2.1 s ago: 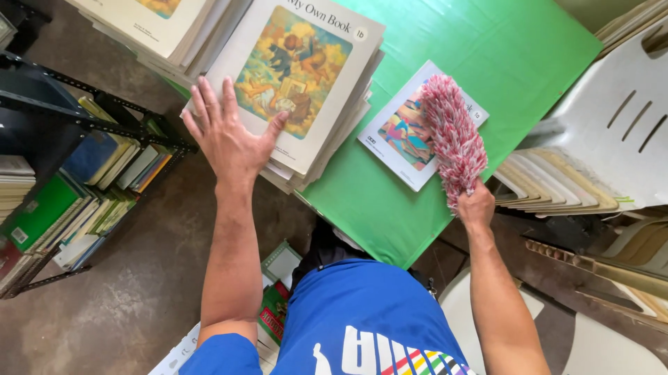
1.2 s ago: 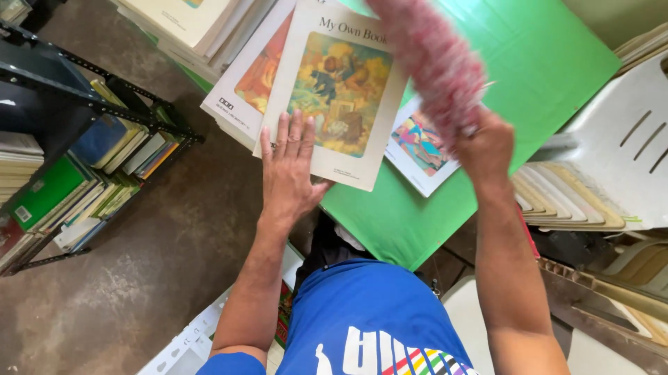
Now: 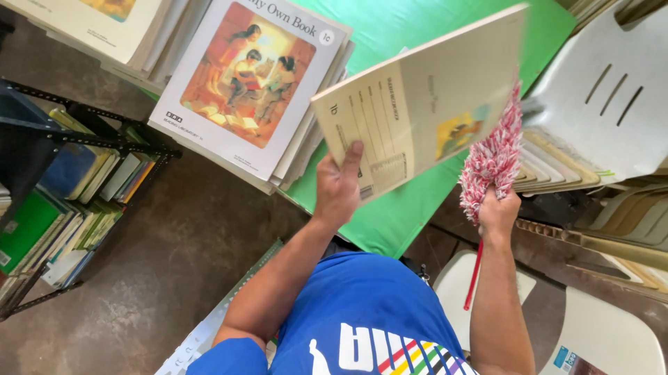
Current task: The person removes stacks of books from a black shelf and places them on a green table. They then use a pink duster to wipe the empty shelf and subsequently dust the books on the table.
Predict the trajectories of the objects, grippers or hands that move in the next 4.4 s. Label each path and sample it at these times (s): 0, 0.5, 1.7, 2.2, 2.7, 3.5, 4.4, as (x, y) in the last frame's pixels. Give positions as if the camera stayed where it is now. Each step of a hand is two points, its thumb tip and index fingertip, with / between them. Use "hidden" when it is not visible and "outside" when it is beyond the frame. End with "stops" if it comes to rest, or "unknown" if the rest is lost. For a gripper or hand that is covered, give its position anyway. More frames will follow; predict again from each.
pink fluffy duster: (494, 167) (383, 179) (438, 145) (397, 144) (398, 105) (426, 112) (450, 98)
cream book with yellow-green picture: (420, 106) (395, 136) (390, 85) (361, 127) (358, 132) (380, 117) (379, 177)
left hand: (358, 147)/(370, 149) (350, 157)/(356, 169) (379, 140)/(390, 119) (366, 181)/(370, 159) (371, 184)/(373, 160) (374, 172)/(384, 149) (384, 226)/(386, 205)
right hand: (489, 182)/(485, 187) (425, 214)/(421, 208) (451, 184)/(450, 176) (434, 176)/(433, 175) (432, 150)/(436, 147) (448, 162)/(447, 161) (459, 138)/(461, 136)

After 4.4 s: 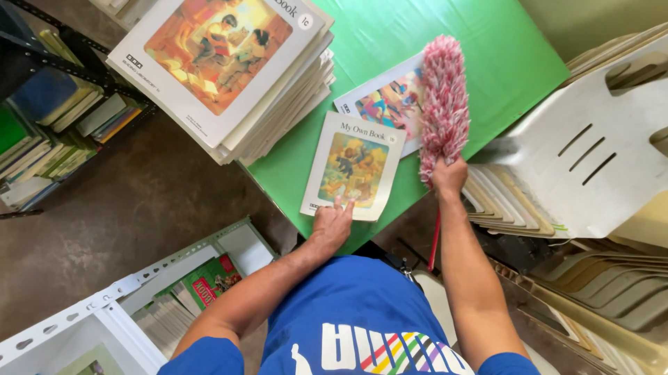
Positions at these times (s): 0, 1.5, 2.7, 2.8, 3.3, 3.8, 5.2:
pink fluffy duster: (445, 115) (484, 110) (284, 60) (335, 45) (339, 71) (387, 138) (405, 157)
pale blue book with pink and blue picture: (395, 104) (426, 72) (406, 70) stops
cream book with yellow-green picture: (354, 169) (363, 187) stops
white book with orange picture: (219, 47) (219, 47) (221, 63) (234, 56) (234, 60) (251, 104) (333, 184)
left hand: (343, 218)/(352, 199) (386, 84)/(385, 79) (218, 85)/(157, 57) (222, 87)/(158, 56) (239, 94)/(167, 60) (240, 171)/(231, 166) (299, 215)/(306, 204)
right hand: (440, 156)/(443, 155) (459, 147)/(462, 149) (322, 110)/(349, 100) (345, 84)/(370, 75) (363, 125)/(376, 125) (387, 189)/(404, 187) (402, 204)/(415, 202)

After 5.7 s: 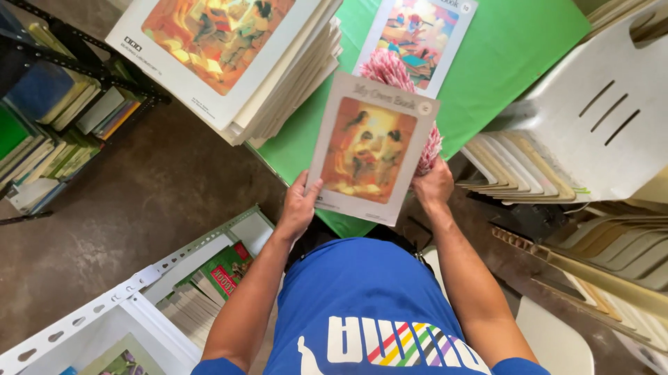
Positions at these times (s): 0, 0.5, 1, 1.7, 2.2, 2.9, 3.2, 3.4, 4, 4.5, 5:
pink fluffy duster: (402, 81) (423, 125) (488, 246) (485, 249) (450, 137) (462, 114) (500, 90) (487, 84) (350, 35) (231, 49) (227, 84)
cream book with yellow-green picture: (381, 164) (381, 164) (381, 164) (381, 164) (413, 147) (417, 137) (406, 119) (280, 91) stops
white book with orange picture: (371, 151) (335, 146) (345, 147) (377, 155) (352, 146) (344, 157) (346, 155) (346, 159) (282, 148) stops
white book with orange picture: (219, 29) (219, 29) (219, 29) (219, 29) (219, 29) (219, 29) (219, 29) (219, 29) (147, 40) (121, 23) (151, 2)
left hand: (321, 183)/(325, 178) (315, 181)/(301, 177) (327, 180)/(309, 171) (359, 187)/(347, 177) (327, 175)/(319, 170) (326, 189)/(319, 185) (334, 193)/(327, 192) (337, 199)/(330, 199) (174, 71)/(113, 49) (186, 79)/(129, 54) (191, 91)/(139, 46)
right hand: (406, 169)/(426, 165) (423, 178)/(441, 173) (463, 271)/(477, 276) (470, 267)/(479, 273) (448, 188)/(458, 177) (464, 163)/(477, 151) (478, 153)/(491, 139) (480, 145)/(490, 132) (377, 96)/(386, 78) (298, 111)/(295, 86) (299, 131)/(288, 104)

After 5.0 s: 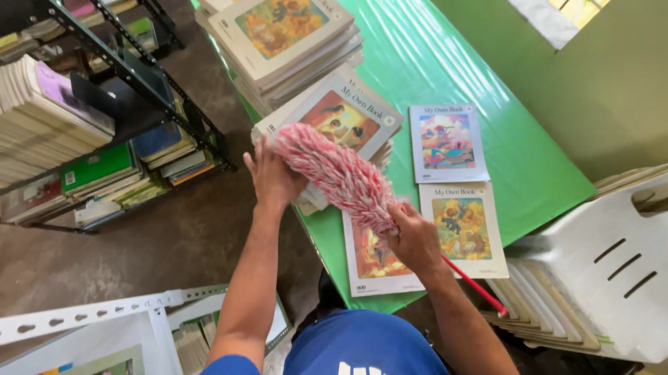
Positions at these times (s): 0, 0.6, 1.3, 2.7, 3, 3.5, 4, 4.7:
pink fluffy duster: (339, 179) (326, 143) (339, 132) (390, 144) (419, 147) (437, 146) (476, 140) (421, 120)
white book with orange picture: (334, 127) (328, 126) (322, 134) (326, 132) (333, 129) (331, 127) (326, 120) (337, 140)
left hand: (310, 179)/(283, 141) (320, 179)/(290, 144) (321, 177)/(292, 141) (343, 199)/(318, 153) (342, 196)/(332, 151) (328, 177)/(335, 151) (276, 155)/(280, 147) (306, 191)/(301, 154)
right hand: (391, 229)/(386, 204) (373, 185)/(368, 162) (388, 174)/(383, 158) (413, 196)/(425, 184) (423, 197)/(434, 192) (438, 198)/(448, 189) (461, 197)/(470, 185) (420, 160)/(417, 148)

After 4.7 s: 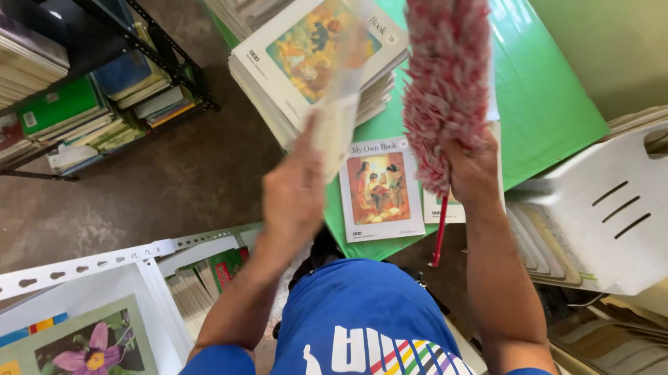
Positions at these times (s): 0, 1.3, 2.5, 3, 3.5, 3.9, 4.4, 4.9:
pink fluffy duster: (447, 83) (427, 152) (498, 143) (446, 94) (462, 180) (517, 181) (509, 178) (522, 136)
white book with orange picture: (342, 99) (385, 197) (374, 194) (371, 205) (387, 203) (385, 199) (374, 204) (375, 200)
left hand: (318, 157)/(315, 113) (367, 216)/(346, 198) (353, 201)/(338, 173) (345, 204)/(342, 171) (361, 185)/(370, 161) (359, 188)/(364, 161) (345, 188)/(354, 164) (349, 185)/(355, 161)
right hand: (440, 129)/(437, 115) (425, 199)/(424, 189) (487, 196)/(498, 190) (453, 147)/(457, 143) (470, 218)/(472, 213) (508, 217)/(514, 213) (493, 205)/(498, 201) (503, 181)/(514, 173)

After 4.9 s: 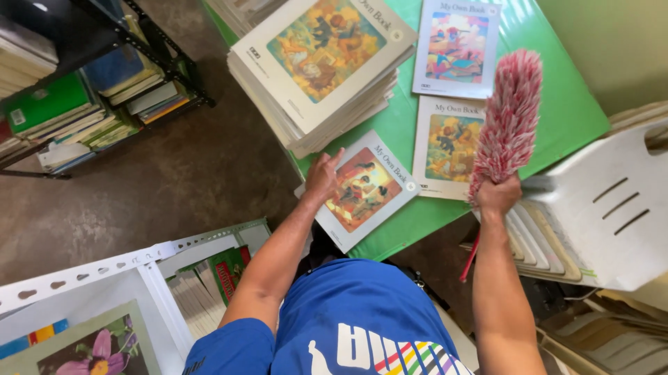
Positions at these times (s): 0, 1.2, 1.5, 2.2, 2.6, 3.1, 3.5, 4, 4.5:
pink fluffy duster: (508, 127) (310, 65) (414, 79) (444, 105) (301, 121) (396, 72) (512, 105) (545, 141) (514, 153)
white book with orange picture: (360, 191) (331, 197) stops
cream book with yellow-green picture: (325, 47) (325, 47) (316, 56) outside (302, 79) (294, 76) (357, 49) (441, 157) (435, 169)
left hand: (334, 175)/(340, 150) (253, 72)/(225, 41) (263, 70)/(231, 39) (202, 1)/outside (289, 152)/(294, 137) (286, 134)/(289, 109) (311, 108)/(314, 77) (412, 187)/(403, 174) (421, 199)/(410, 182)
right hand: (488, 173)/(499, 165) (356, 118)/(363, 100) (421, 115)/(429, 113) (454, 144)/(454, 142) (345, 169)/(355, 159) (408, 113)/(412, 110) (475, 146)/(480, 130) (499, 186)/(508, 172) (482, 199)/(491, 188)

